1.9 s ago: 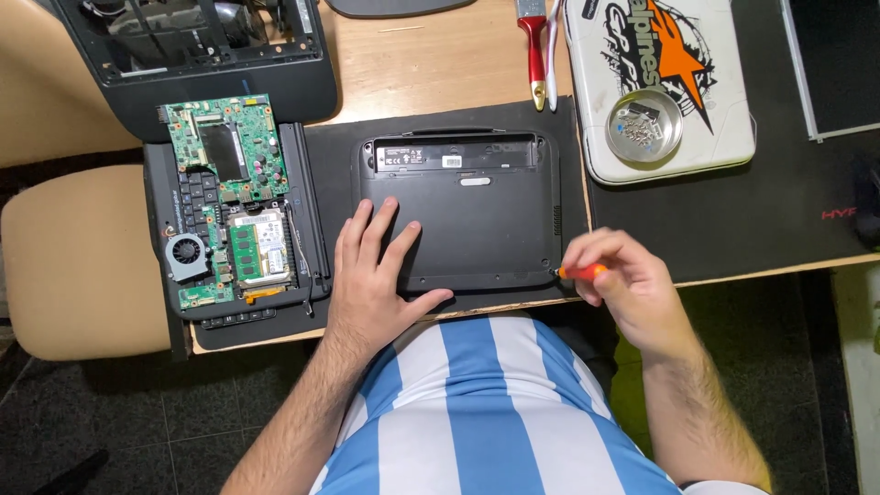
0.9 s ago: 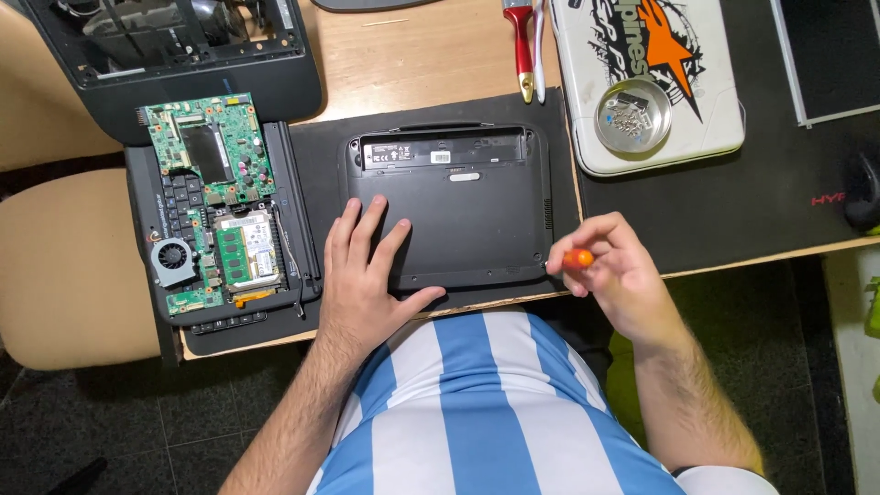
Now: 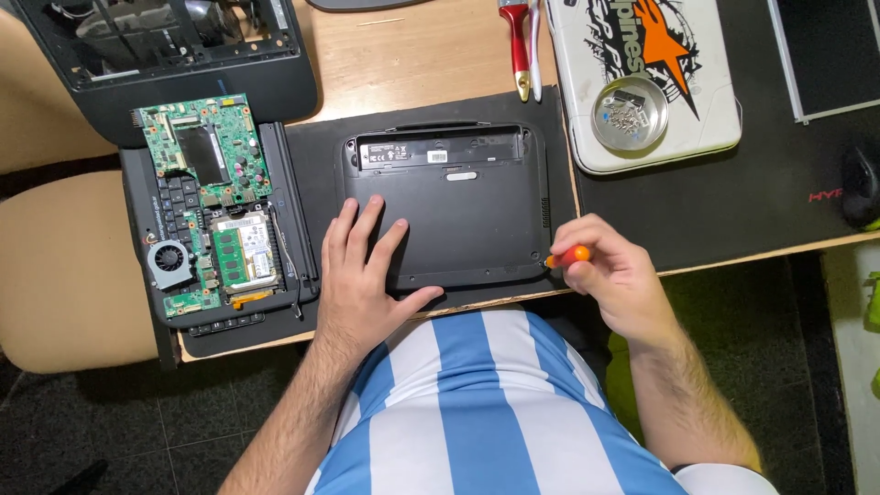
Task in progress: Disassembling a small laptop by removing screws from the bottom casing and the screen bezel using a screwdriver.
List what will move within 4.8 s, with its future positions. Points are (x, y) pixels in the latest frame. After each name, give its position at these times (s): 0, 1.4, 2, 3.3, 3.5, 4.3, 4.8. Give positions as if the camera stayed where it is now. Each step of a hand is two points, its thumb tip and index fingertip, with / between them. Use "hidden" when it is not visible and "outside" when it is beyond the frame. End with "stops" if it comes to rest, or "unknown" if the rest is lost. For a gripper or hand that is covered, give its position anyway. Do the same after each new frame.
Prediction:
red and orange screwdriver: (569, 256) (719, 117) (574, 223) (500, 272) (493, 272) (508, 275) (510, 276)
right hand: (570, 263)/(559, 249) (682, 104)/(688, 107) (540, 238)/(591, 191) (498, 279)/(499, 269) (498, 275)/(484, 270) (520, 272)/(489, 269) (513, 285)/(505, 256)

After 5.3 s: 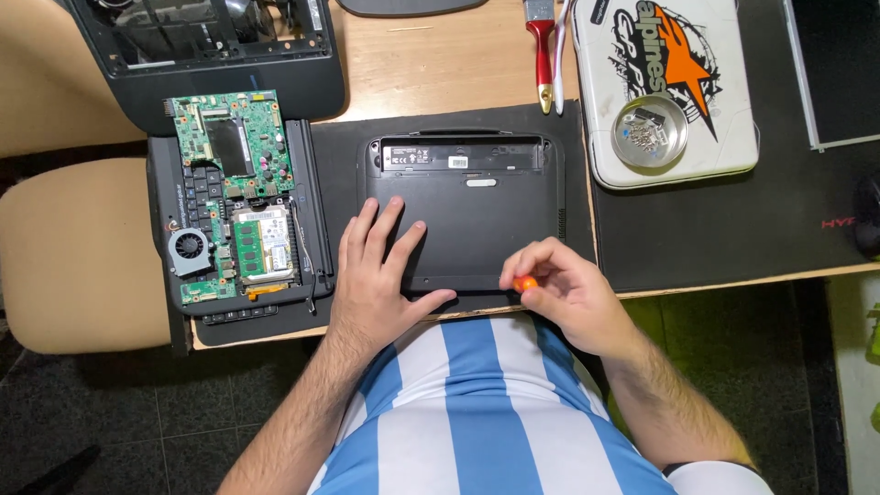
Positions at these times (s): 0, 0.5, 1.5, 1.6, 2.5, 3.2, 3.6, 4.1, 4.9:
red and orange screwdriver: (524, 283) (522, 273) (525, 279) (521, 271) (543, 257) (726, 126) (717, 141) (475, 249) (448, 269)
right hand: (519, 293)/(521, 276) (536, 269)/(506, 273) (523, 282)/(516, 269) (536, 265)/(505, 270) (550, 255)/(532, 242) (690, 110)/(701, 113) (680, 124)/(689, 130) (461, 263)/(484, 220) (439, 275)/(439, 250)

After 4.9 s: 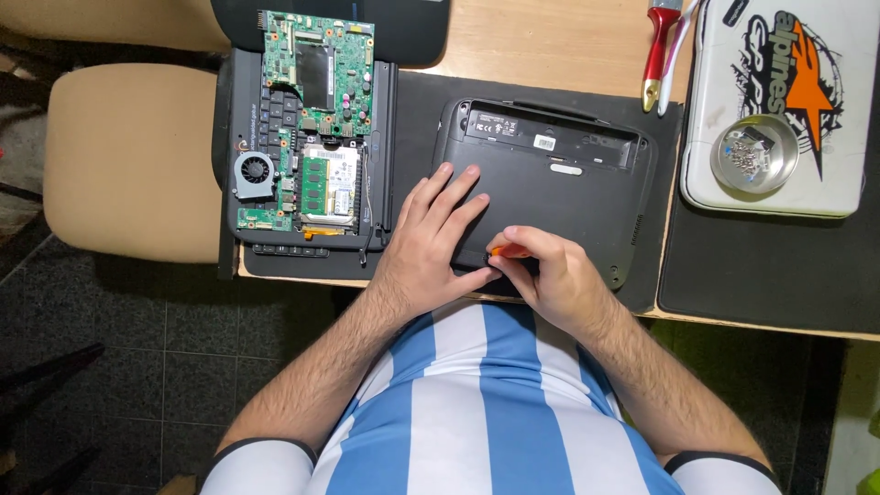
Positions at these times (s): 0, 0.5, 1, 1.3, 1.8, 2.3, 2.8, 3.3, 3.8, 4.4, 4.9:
right hand: (496, 254)/(507, 228) (487, 268)/(482, 256) (502, 253)/(470, 244) (504, 251)/(482, 242) (506, 260)/(492, 257) (506, 251)/(490, 237) (499, 266)/(489, 244) (493, 281)/(500, 254) (515, 241)/(481, 245) (499, 264)/(496, 246) (514, 239)/(483, 245)

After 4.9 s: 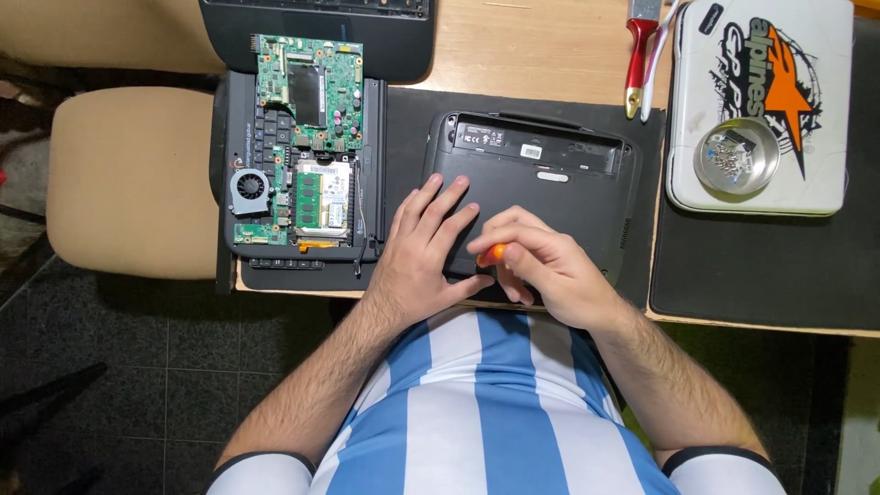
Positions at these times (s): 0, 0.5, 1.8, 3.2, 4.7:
red and orange screwdriver: (494, 254) (499, 255) (516, 236) (723, 245) (685, 256)
small gray and white laptop: (527, 206) (527, 206) (527, 206) (527, 206) (554, 221)
left hand: (492, 277)/(478, 206) (493, 277)/(477, 207) (490, 279)/(479, 207) (357, 254)/(403, 173) (495, 256)/(456, 174)
right hand: (504, 245)/(474, 251) (506, 253)/(488, 236) (516, 235)/(504, 213) (706, 251)/(672, 250) (707, 256)/(667, 256)

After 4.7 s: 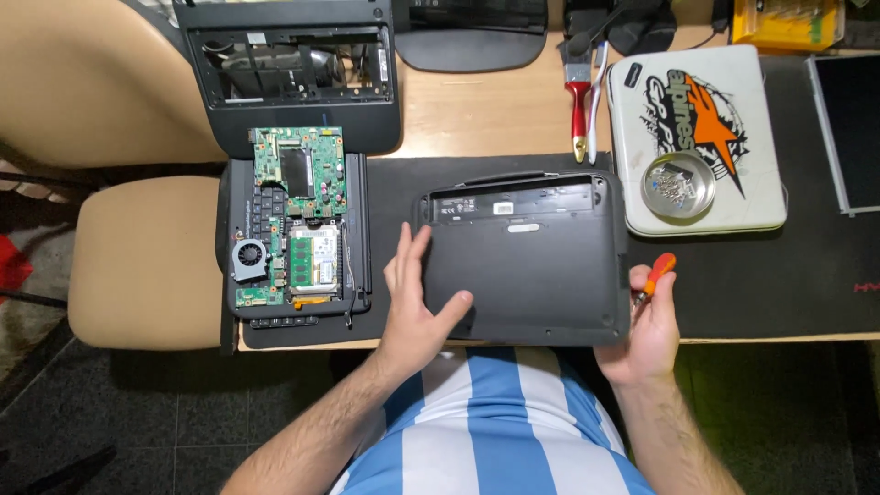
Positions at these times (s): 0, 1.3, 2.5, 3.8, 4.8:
red and orange screwdriver: (652, 281) (637, 273) (668, 278) (676, 265) (619, 275)
small gray and white laptop: (523, 260) (501, 269) (511, 293) (510, 252) (506, 359)
left hand: (470, 296)/(429, 226) (400, 277)/(419, 257) (440, 384)/(453, 318) (405, 209)/(426, 210) (414, 316)/(403, 314)
right hand: (671, 278)/(635, 282) (631, 273)/(610, 292) (681, 274)/(645, 298) (686, 258)/(651, 287) (610, 290)/(606, 305)

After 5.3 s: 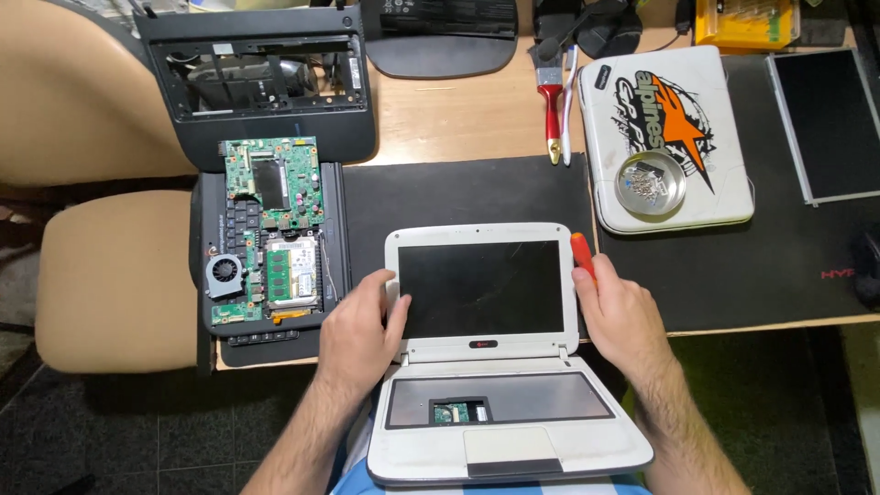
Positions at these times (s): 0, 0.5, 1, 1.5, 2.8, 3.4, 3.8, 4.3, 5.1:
red and orange screwdriver: (583, 257) (600, 214) (592, 211) (584, 216) (586, 205) (584, 209) (580, 209) (584, 206) (590, 201)
left hand: (404, 298)/(393, 274) (426, 283)/(421, 260) stops
right hand: (579, 272)/(589, 286) (583, 221)/(614, 189) (576, 217)/(615, 189) (573, 214)/(590, 198) (612, 192)/(595, 185) (607, 190)/(591, 189) (607, 195)/(587, 195) (602, 189)/(593, 184) (612, 190)/(593, 178)

